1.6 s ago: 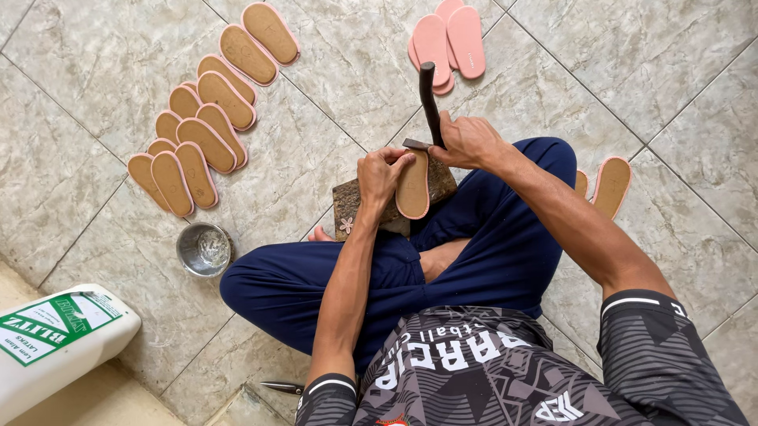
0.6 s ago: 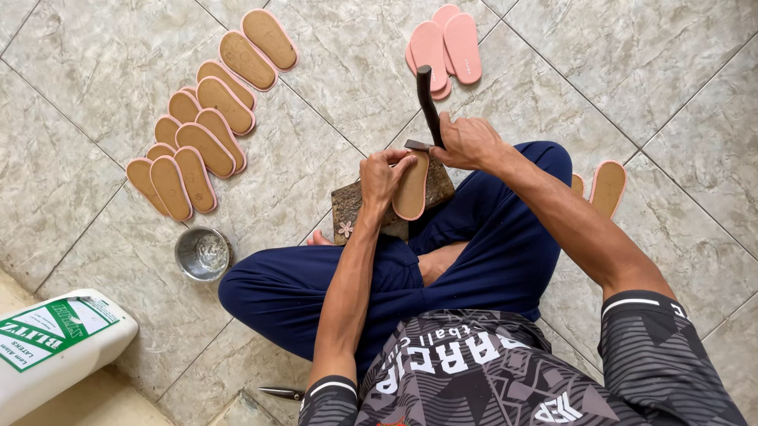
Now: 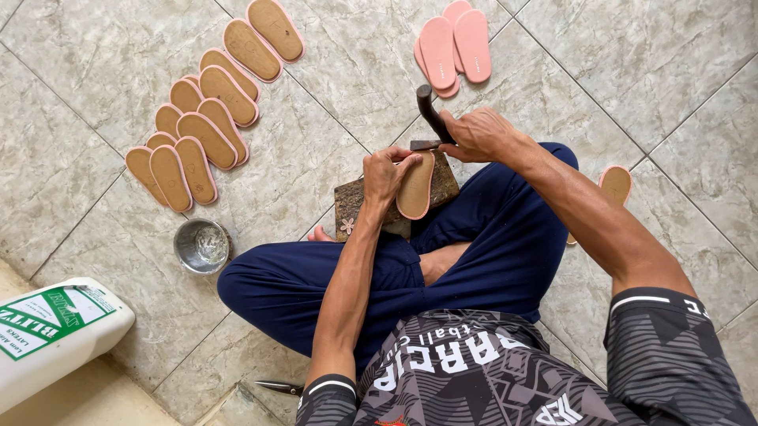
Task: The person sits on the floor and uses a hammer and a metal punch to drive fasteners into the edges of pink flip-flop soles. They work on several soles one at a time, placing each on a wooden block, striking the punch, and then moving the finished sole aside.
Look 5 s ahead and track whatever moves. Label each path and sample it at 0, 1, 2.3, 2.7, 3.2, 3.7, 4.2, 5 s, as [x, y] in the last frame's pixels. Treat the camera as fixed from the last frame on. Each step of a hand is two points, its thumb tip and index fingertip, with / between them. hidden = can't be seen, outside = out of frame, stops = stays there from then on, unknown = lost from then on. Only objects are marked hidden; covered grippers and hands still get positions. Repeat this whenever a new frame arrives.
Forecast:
hammer with dark curved handle: [434, 121] [436, 122] [453, 115] [443, 116] [449, 111] [434, 120] [430, 119] [419, 134]
left hand: [421, 154]/[411, 149] [417, 156]/[409, 150] [420, 157]/[412, 152] [423, 153]/[416, 150] [425, 156]/[410, 142] [422, 159]/[412, 151] [414, 170]/[404, 157] [410, 172]/[393, 159]
right hand: [444, 149]/[456, 122] [446, 146]/[456, 121] [450, 147]/[469, 122] [445, 148]/[464, 126] [447, 142]/[464, 114] [442, 151]/[459, 128] [433, 148]/[451, 127] [426, 165]/[443, 142]

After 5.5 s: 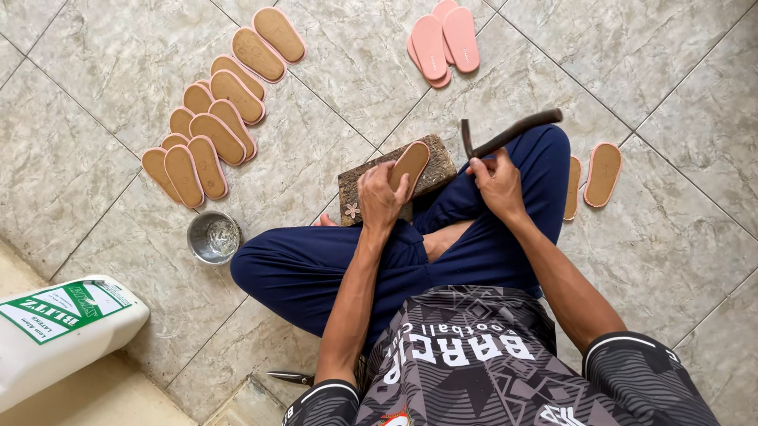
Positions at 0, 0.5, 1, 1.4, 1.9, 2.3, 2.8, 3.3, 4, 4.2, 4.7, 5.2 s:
hammer with dark curved handle: [503, 137] [469, 136] [441, 141] [424, 141] [459, 123] [441, 135] [429, 156] [445, 144] [444, 129] [420, 163] [459, 167] [493, 162]
pink sole with tan underside: [407, 170] [408, 176] [408, 176] [408, 177] [409, 176] [411, 176] [384, 160] [380, 172] [389, 185] [390, 185] [393, 184] [411, 189]
left hand: [406, 177]/[392, 162] [425, 184]/[406, 163] [422, 182]/[409, 160] [418, 183]/[408, 161] [412, 176]/[395, 158] [411, 171]/[385, 146] [383, 152]/[359, 135] [378, 170]/[352, 164] [386, 182]/[371, 197] [388, 182]/[372, 198] [391, 181]/[375, 191] [402, 197]/[398, 176]
right hand: [475, 160]/[482, 152] [449, 160]/[457, 145] [435, 168]/[445, 165] [433, 158]/[436, 150] [441, 151]/[447, 137] [440, 154]/[446, 140] [428, 176]/[438, 163] [436, 164]/[445, 156] [429, 157]/[435, 143] [419, 178]/[425, 165] [437, 186]/[443, 185] [442, 179]/[442, 174]

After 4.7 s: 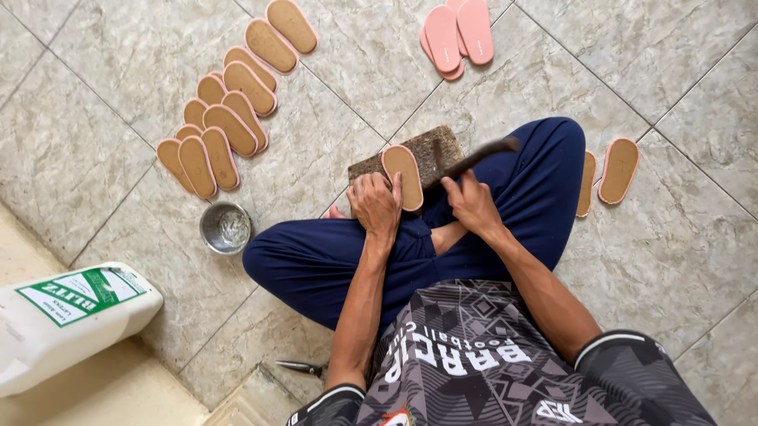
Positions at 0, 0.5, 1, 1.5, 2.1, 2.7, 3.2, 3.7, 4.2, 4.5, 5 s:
hammer with dark curved handle: [470, 161] [505, 156] [531, 141] [512, 167] [494, 181] [492, 174] [500, 160] [513, 165] [573, 170] [582, 178] [569, 159]
pink sole with tan underside: [403, 178] [422, 182] [445, 161] [429, 175] [429, 191] [414, 184] [398, 184] [408, 173] [413, 115] [459, 23] [462, 32]
left hand: [401, 174]/[385, 184] [412, 189]/[408, 169] [400, 204]/[415, 182] [415, 188]/[399, 169] [429, 202]/[415, 192] [433, 203]/[428, 192] [398, 189]/[406, 181] [392, 180]/[413, 181] [406, 143]/[415, 135] [454, 61]/[436, 57] [458, 96]/[438, 72]
right hand: [447, 180]/[453, 179] [453, 173]/[452, 167] [469, 148]/[473, 147] [460, 165]/[457, 162] [451, 195]/[459, 193] [455, 188]/[460, 190] [442, 204]/[468, 195] [444, 201]/[470, 189] [511, 174]/[527, 179] [525, 180]/[533, 188] [525, 157]/[513, 160]

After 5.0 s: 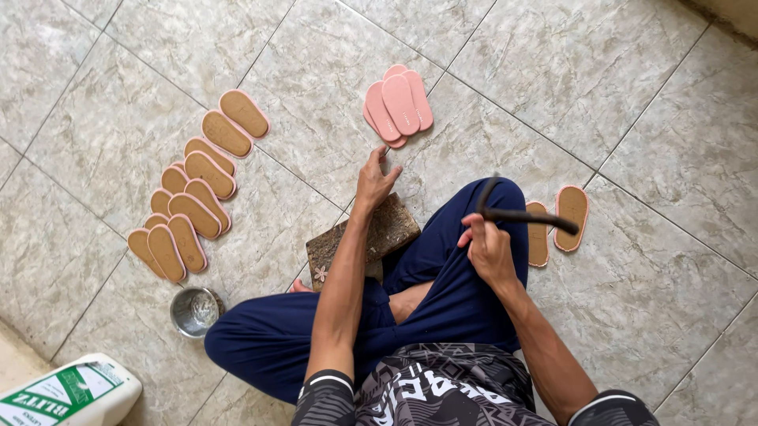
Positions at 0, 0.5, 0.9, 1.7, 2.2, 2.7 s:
hammer with dark curved handle: [515, 217] [419, 154] stops
left hand: [406, 162]/[385, 140] [386, 256]/[353, 216] [363, 252]/[343, 226] [269, 294]/[257, 279] [307, 259]/[292, 247] [312, 353]/[298, 331]
right hand: [471, 220]/[465, 219] [390, 174]/[411, 184] [400, 184]/[411, 167] [392, 241]/[412, 243] [395, 272]/[395, 239] [415, 246]/[419, 238]

